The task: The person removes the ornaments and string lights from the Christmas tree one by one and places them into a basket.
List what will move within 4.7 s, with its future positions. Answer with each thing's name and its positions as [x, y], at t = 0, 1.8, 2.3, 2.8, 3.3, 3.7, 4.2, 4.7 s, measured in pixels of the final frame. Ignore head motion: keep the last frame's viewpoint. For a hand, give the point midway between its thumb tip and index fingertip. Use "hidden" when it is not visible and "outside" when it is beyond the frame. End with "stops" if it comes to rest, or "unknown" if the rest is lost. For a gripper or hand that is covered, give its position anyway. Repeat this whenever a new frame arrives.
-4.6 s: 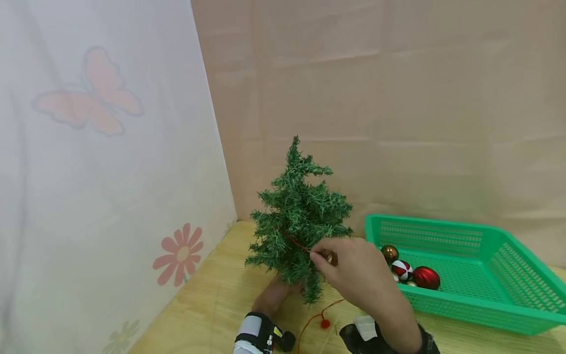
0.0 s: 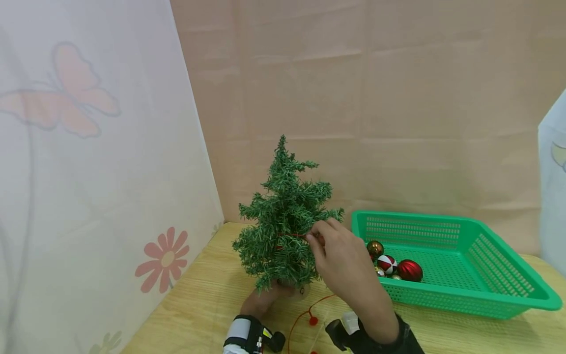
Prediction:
red string garland with pom-poms: [303, 236] [296, 248] [296, 248] [299, 250] [299, 252] [300, 251] [296, 256] [294, 257]
right hand: [310, 243] [306, 249] [309, 246] [309, 250] [310, 249] [308, 253] [305, 254] [297, 256]

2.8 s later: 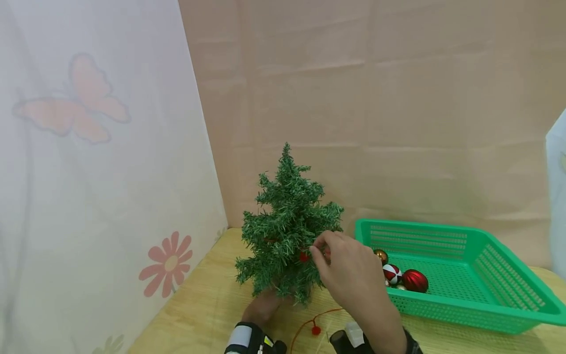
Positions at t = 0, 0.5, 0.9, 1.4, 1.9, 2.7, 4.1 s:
right hand: [315, 255] [316, 254] [314, 258] [311, 259] [303, 261] [312, 255] [307, 256]

